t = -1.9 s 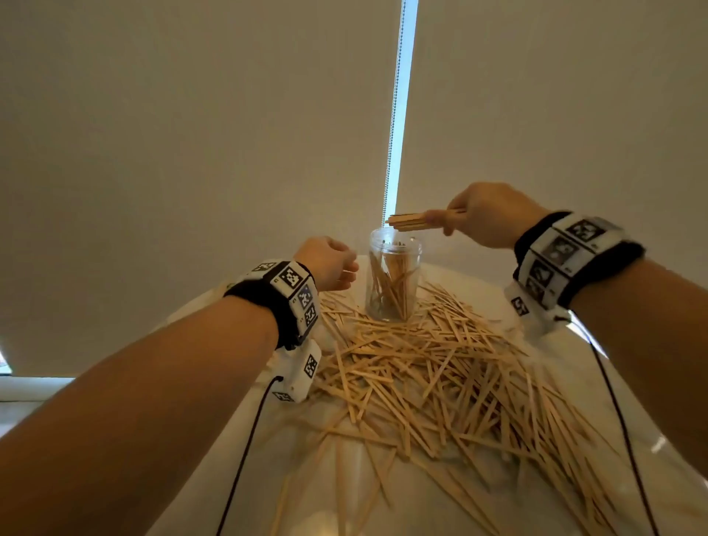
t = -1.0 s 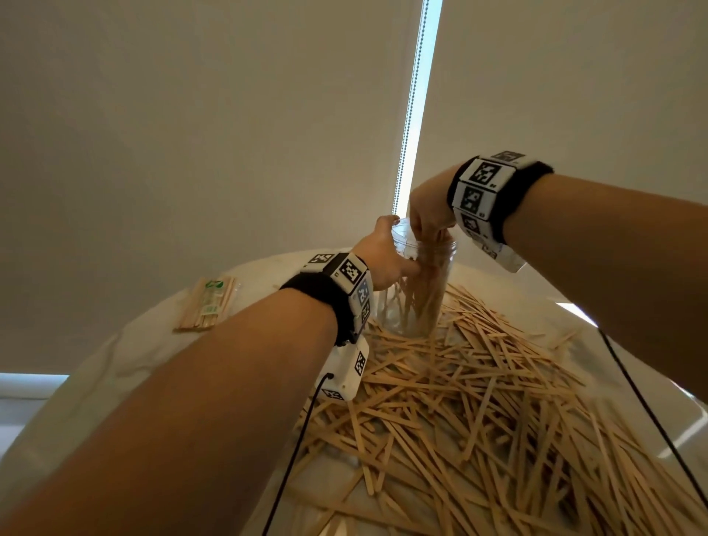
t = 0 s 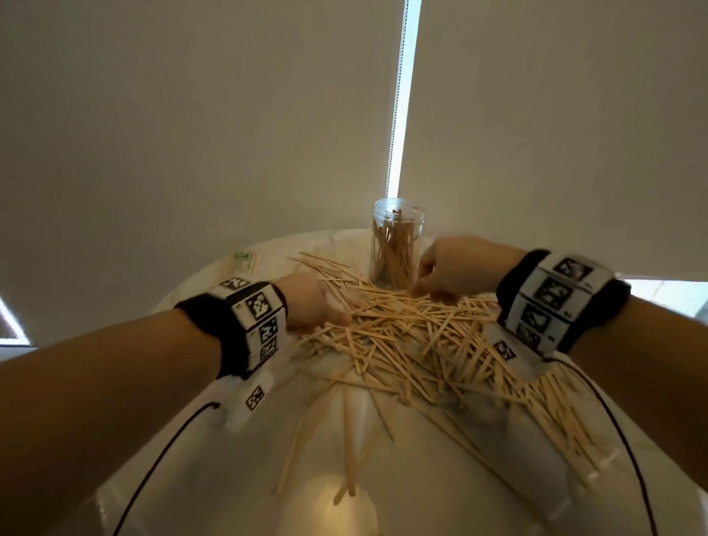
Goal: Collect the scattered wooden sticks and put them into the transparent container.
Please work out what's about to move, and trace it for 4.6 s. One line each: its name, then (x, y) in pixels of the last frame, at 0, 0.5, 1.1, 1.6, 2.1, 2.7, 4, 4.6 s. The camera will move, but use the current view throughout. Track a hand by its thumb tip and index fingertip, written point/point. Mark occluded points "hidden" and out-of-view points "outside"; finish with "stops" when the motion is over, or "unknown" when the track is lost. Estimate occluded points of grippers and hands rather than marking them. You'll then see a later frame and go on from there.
bundle of wooden sticks: hidden hidden hidden (384, 355) (385, 333) (378, 343) (438, 319) (341, 282)
left hand: (357, 321)/(322, 325) (351, 419)/(325, 403) (324, 401)/(315, 400) (409, 332)/(385, 373) (394, 336)/(400, 342) (393, 340)/(397, 348) (420, 284)/(370, 295) (347, 248)/(358, 263)
right hand: (405, 292)/(426, 299) (454, 426)/(471, 443) (448, 425)/(462, 437) (398, 339)/(394, 342) (582, 363)/(596, 379) (442, 362)/(470, 361) (422, 319)/(429, 330) (350, 289)/(340, 294)

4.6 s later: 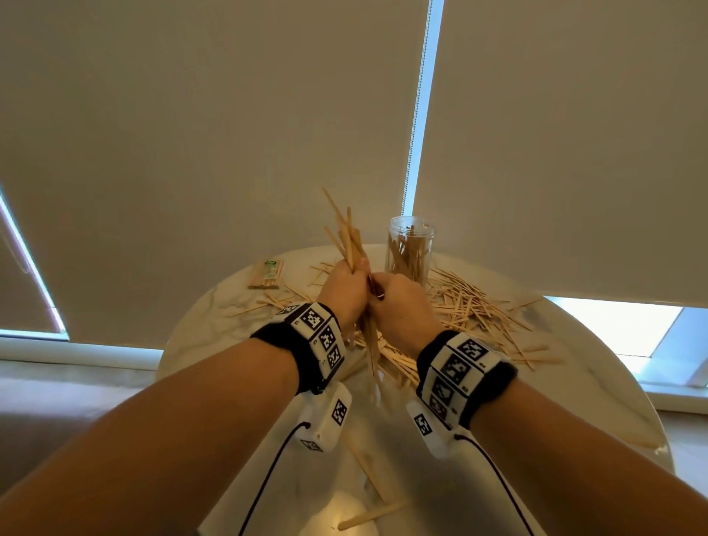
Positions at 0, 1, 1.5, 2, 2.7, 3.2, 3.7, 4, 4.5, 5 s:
bundle of wooden sticks: (358, 282) (373, 274) (398, 277) (384, 270) (359, 270) (345, 279) (316, 260) (304, 260) (348, 256) (372, 286)
left hand: (364, 254)/(374, 268) (385, 254)/(388, 259) (417, 265)/(417, 276) (405, 260)/(403, 272) (393, 238)/(381, 257) (354, 255)/(360, 274) (312, 223)/(324, 236) (307, 221)/(314, 239) (357, 236)/(366, 257) (384, 271)/(395, 281)
right hand: (366, 287)/(358, 292) (392, 247)/(390, 240) (430, 219)/(427, 220) (432, 221)/(426, 236) (409, 267)/(403, 272) (369, 296)/(365, 295) (395, 346)/(390, 359) (436, 332)/(425, 346) (391, 325)/(382, 331) (394, 273)/(387, 289)

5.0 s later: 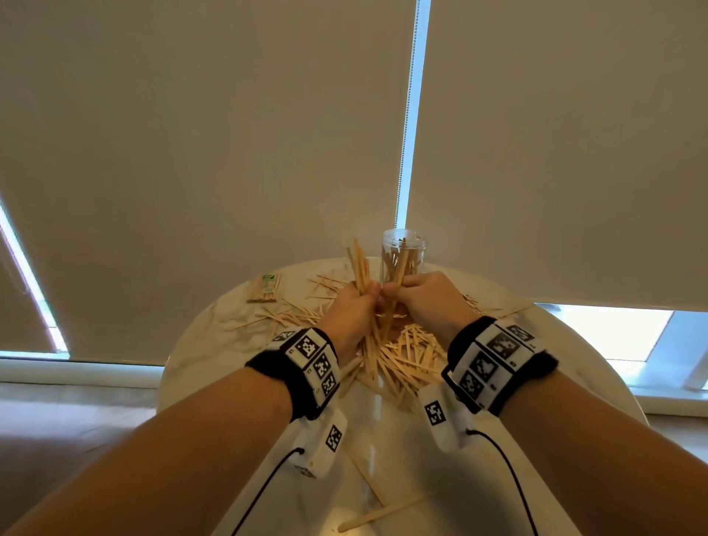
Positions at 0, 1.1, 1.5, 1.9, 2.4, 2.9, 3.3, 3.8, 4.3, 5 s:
bundle of wooden sticks: (366, 296) (347, 294) (363, 293) (375, 304) (388, 312) (402, 286) (424, 210) (404, 261) (407, 271) (406, 272)
left hand: (377, 282)/(388, 291) (341, 257)/(344, 268) (369, 273)/(380, 284) (362, 261)/(384, 286) (381, 262)/(385, 288) (390, 257)/(391, 287) (394, 251)/(368, 227) (403, 262)/(386, 234) (405, 262)/(385, 234) (413, 265)/(389, 238)
right hand: (386, 283)/(380, 299) (343, 362)/(354, 350) (364, 319)/(375, 336) (380, 330)/(392, 335) (394, 325)/(406, 330) (391, 277)/(409, 299) (418, 201)/(442, 214) (398, 238)/(397, 239) (405, 240)/(401, 240) (388, 233)/(393, 241)

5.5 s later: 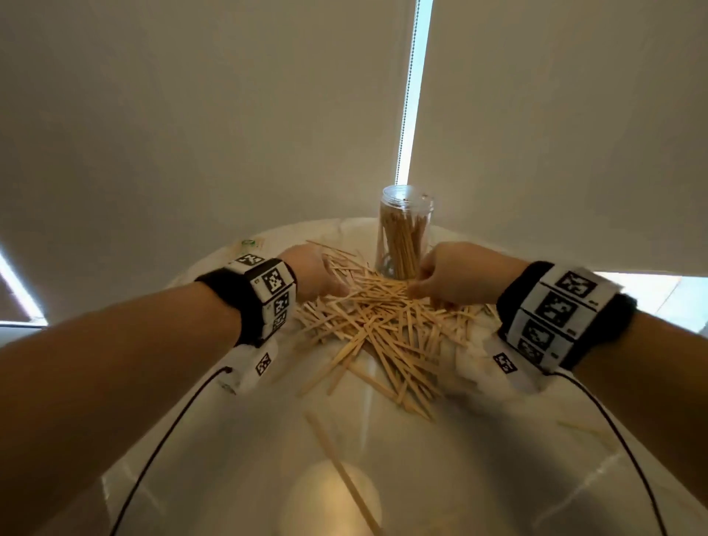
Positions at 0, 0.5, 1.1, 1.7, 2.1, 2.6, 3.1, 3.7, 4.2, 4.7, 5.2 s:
thick bundle of wooden sticks: hidden hidden hidden (360, 348) (434, 327) (358, 280) (333, 270) (397, 297) (381, 296) (387, 287) (332, 279)
left hand: (354, 293)/(327, 292) (366, 470)/(370, 457) outside/(422, 502) (362, 353)/(354, 347) (362, 270)/(348, 301) (389, 257)/(387, 287) (342, 244)/(353, 265) (427, 284)/(407, 320) (405, 264)/(398, 314) (421, 262)/(409, 299) (325, 194)/(340, 216)
right hand: (401, 289)/(428, 300) (385, 375)/(425, 366) (427, 361)/(443, 353) (442, 360)/(447, 358) (430, 341)/(434, 359) (365, 326)/(360, 319) (379, 282)/(372, 310) (405, 177)/(421, 137) (434, 171)/(403, 194) (402, 173)/(390, 188) (343, 361)/(355, 377)

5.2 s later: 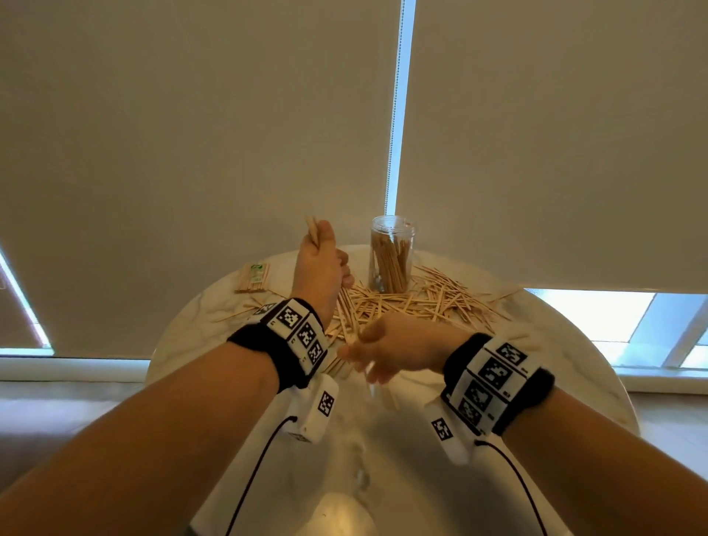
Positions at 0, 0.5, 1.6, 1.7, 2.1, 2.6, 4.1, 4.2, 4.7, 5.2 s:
thick bundle of wooden sticks: (333, 285) (358, 297) hidden hidden (334, 320) (359, 287) (344, 252) (349, 254) (360, 257) (386, 262)
left hand: (327, 221)/(338, 237) (381, 260)/(376, 286) (338, 360)/(321, 357) (341, 358)/(325, 359) (334, 318)/(339, 332) (368, 259)/(373, 261) (315, 218)/(340, 239) (324, 223)/(345, 241) (328, 225)/(357, 228) (362, 238)/(368, 231)
right hand: (342, 346)/(352, 363) (359, 306)/(361, 316) (394, 368)/(404, 368) (396, 370)/(405, 369) (397, 349)/(396, 363) (367, 294)/(361, 298) (353, 278)/(355, 272) (358, 279)/(358, 283) (369, 273)/(377, 289) (390, 276)/(404, 283)

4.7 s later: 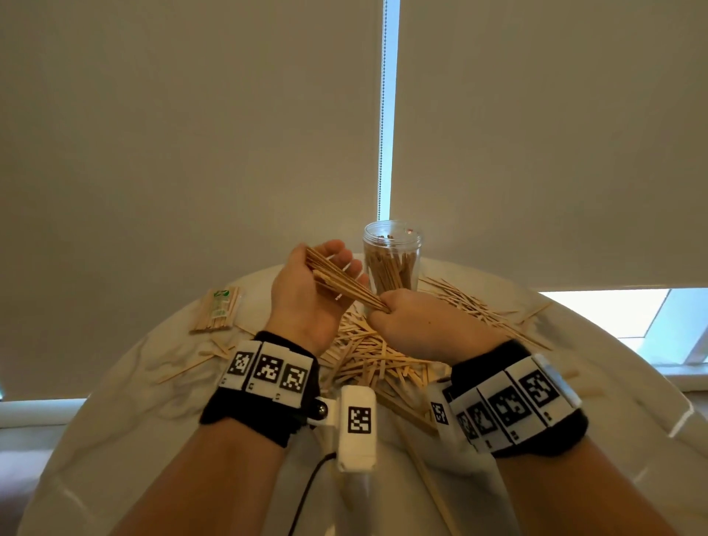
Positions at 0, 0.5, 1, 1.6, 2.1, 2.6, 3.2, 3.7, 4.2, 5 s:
thick bundle of wooden sticks: (352, 287) (388, 289) (391, 301) (396, 302) (393, 305) (411, 249) (399, 265) (398, 277) (395, 281) hidden
left hand: (304, 243)/(345, 245) (353, 258)/(362, 247) (371, 260)/(375, 280) (371, 252)/(402, 280) (370, 269)/(365, 300) (341, 240)/(351, 242) (412, 268)/(368, 222) (409, 269)/(367, 224) (407, 271)/(367, 224) (386, 291)/(348, 265)
right hand: (366, 309)/(379, 332) (396, 308)/(414, 316) (383, 326)/(397, 317) (391, 323)/(395, 313) (391, 277)/(396, 304) (423, 235)/(419, 257) (394, 224)/(398, 214) (402, 251)/(403, 227) (392, 225)/(406, 225) (398, 225)/(410, 243)

